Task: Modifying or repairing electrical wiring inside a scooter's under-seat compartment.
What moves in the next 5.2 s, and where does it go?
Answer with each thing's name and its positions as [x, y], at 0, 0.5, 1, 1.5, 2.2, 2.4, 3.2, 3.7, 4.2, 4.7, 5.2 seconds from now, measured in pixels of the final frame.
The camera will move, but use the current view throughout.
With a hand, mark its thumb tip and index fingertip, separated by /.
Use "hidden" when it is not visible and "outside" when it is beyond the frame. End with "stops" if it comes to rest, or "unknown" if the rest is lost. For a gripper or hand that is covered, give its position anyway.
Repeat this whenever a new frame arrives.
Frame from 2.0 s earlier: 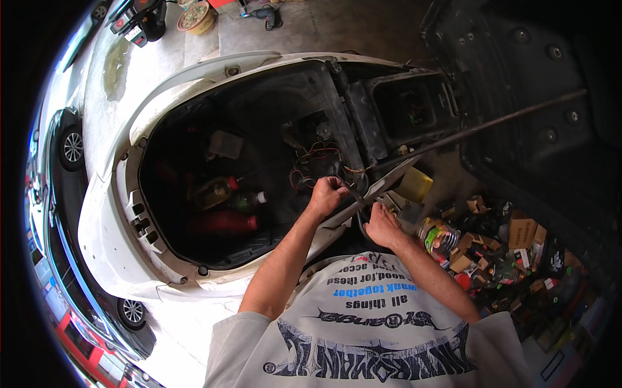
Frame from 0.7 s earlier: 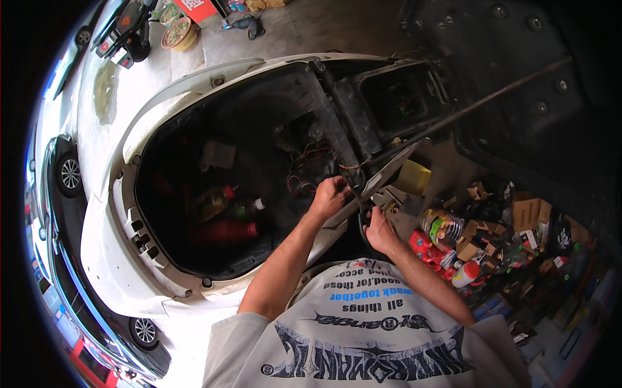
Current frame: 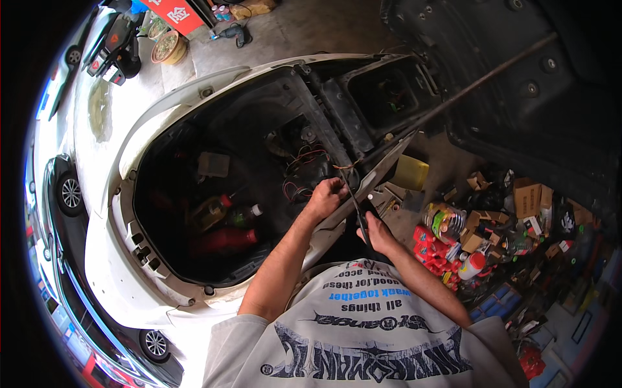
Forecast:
black-handled scissors: [360, 215] [362, 214] [419, 233] [413, 235] [373, 204] hidden hidden hidden hidden hidden hidden
bundle of colored wires with white connector: [302, 172] [302, 172] [302, 172] [302, 172] [302, 172] [302, 172] [302, 172] [302, 172] [294, 179] stops
short black wire piece: [341, 189] [343, 192] [333, 192] [317, 190] [310, 198] [312, 199] [287, 201] [289, 202] hidden hidden hidden
left hand: [346, 191]/[344, 190] [347, 192]/[346, 194] [341, 193]/[340, 195] [327, 188]/[326, 190] [318, 197]/[315, 196] [319, 199]/[316, 195] [287, 195]/[289, 197] [286, 193]/[290, 193] [291, 194]/[294, 192] stops
right hand: [358, 230]/[363, 220] [357, 235]/[355, 232] [405, 237]/[403, 238] [406, 239]/[407, 243] [368, 182]/[379, 184] [370, 176]/[379, 172] [378, 180]/[381, 177] [370, 181]/[368, 182] [300, 177]/[296, 176] [301, 186]/[287, 186] [297, 180]/[293, 179]

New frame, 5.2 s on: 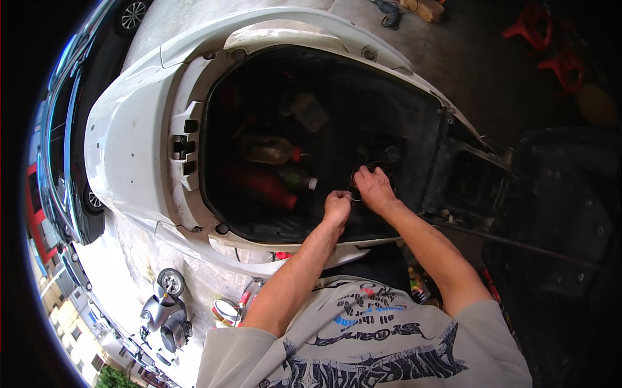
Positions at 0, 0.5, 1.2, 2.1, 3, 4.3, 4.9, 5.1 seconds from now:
bundle of colored wires with white connector: [357, 184] [375, 180] stops
left hand: [349, 194]/[350, 194] [369, 198]/[368, 196] [371, 197]/[369, 196] [368, 196]/[367, 194] [371, 195]/[370, 193] [369, 192]/[370, 193] [371, 194]/[371, 199] [371, 194]/[372, 198]
right hand: [361, 185]/[360, 181] [374, 194]/[374, 193] [374, 196]/[372, 197] [370, 191]/[371, 194] [374, 192]/[371, 196] [379, 200]/[380, 195] [375, 200]/[377, 204] [381, 200]/[381, 203]

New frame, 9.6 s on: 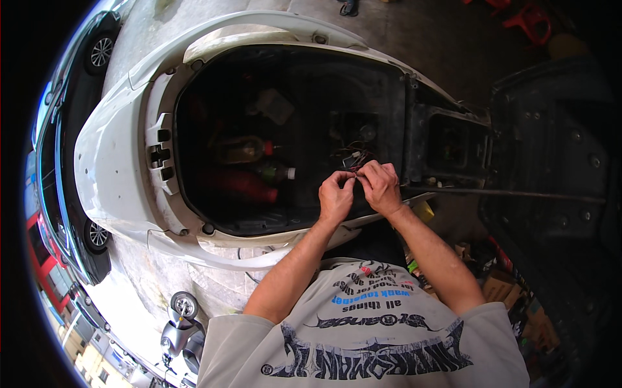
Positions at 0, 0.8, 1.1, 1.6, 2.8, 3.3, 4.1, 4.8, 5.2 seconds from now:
bundle of colored wires with white connector: [355, 159] [354, 158] [356, 160] [355, 158] [347, 162] [338, 166] [335, 167] [345, 160] [347, 160]
short black wire piece: [355, 176] [355, 176] [356, 177] [355, 175] [335, 183] [329, 188] [328, 188] hidden hidden
right hand: [362, 178]/[362, 173] [364, 179]/[363, 175] [361, 177]/[360, 181] [363, 177]/[364, 173] [341, 184]/[339, 182] [353, 169]/[351, 153] [343, 173]/[335, 168] [340, 183]/[343, 178] [341, 180]/[342, 175]

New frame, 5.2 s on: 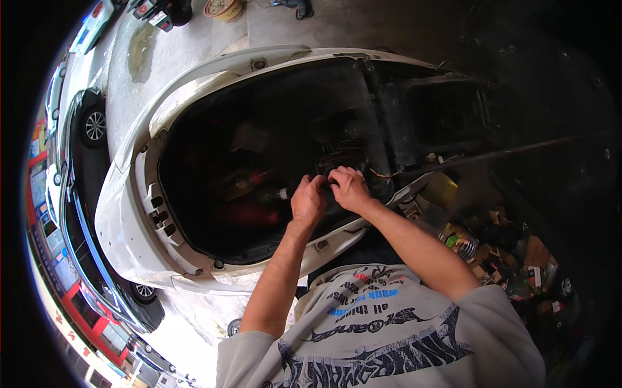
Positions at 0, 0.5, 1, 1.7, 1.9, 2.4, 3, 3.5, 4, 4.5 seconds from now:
left hand: [321, 191]/[322, 180] [321, 183]/[323, 179] [320, 193]/[322, 185] [332, 212]/[335, 210] [328, 208]/[331, 207] [322, 202]/[324, 202] [319, 217]/[323, 212] [362, 249]/[366, 248] [353, 252]/[355, 251] [352, 260]/[355, 257]
right hand: [334, 186]/[333, 181] [333, 184]/[331, 178] [381, 209]/[380, 201] [415, 278]/[414, 275] [416, 281]/[416, 279] [403, 280]/[403, 276] [393, 281]/[393, 279] [330, 291]/[328, 290] [312, 279]/[309, 279] [331, 271]/[329, 271]

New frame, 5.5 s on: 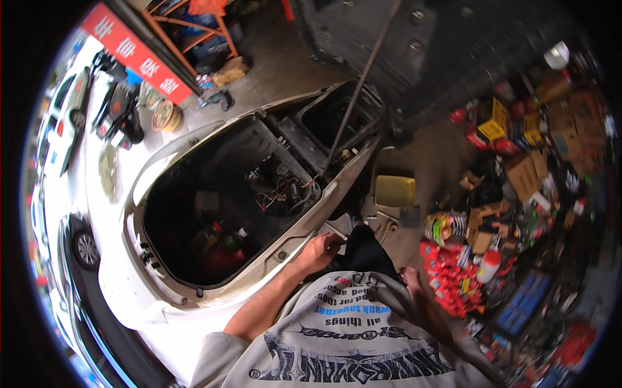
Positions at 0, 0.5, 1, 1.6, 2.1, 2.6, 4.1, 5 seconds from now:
short black wire piece: hidden [382, 150] [368, 150] hidden hidden [364, 154] hidden hidden
left hand: [339, 247]/[343, 242] [348, 188]/[348, 178] [350, 174]/[346, 162] [352, 167]/[346, 162] [351, 172]/[341, 163] [351, 170]/[344, 163] [346, 163]/[343, 159] [346, 164]/[344, 158]
right hand: [401, 270]/[399, 270] [386, 160]/[383, 159] [372, 153]/[368, 152] [366, 152]/[360, 148] [360, 161]/[355, 154] [366, 152]/[362, 148] [358, 157]/[357, 157] [356, 155]/[356, 155]

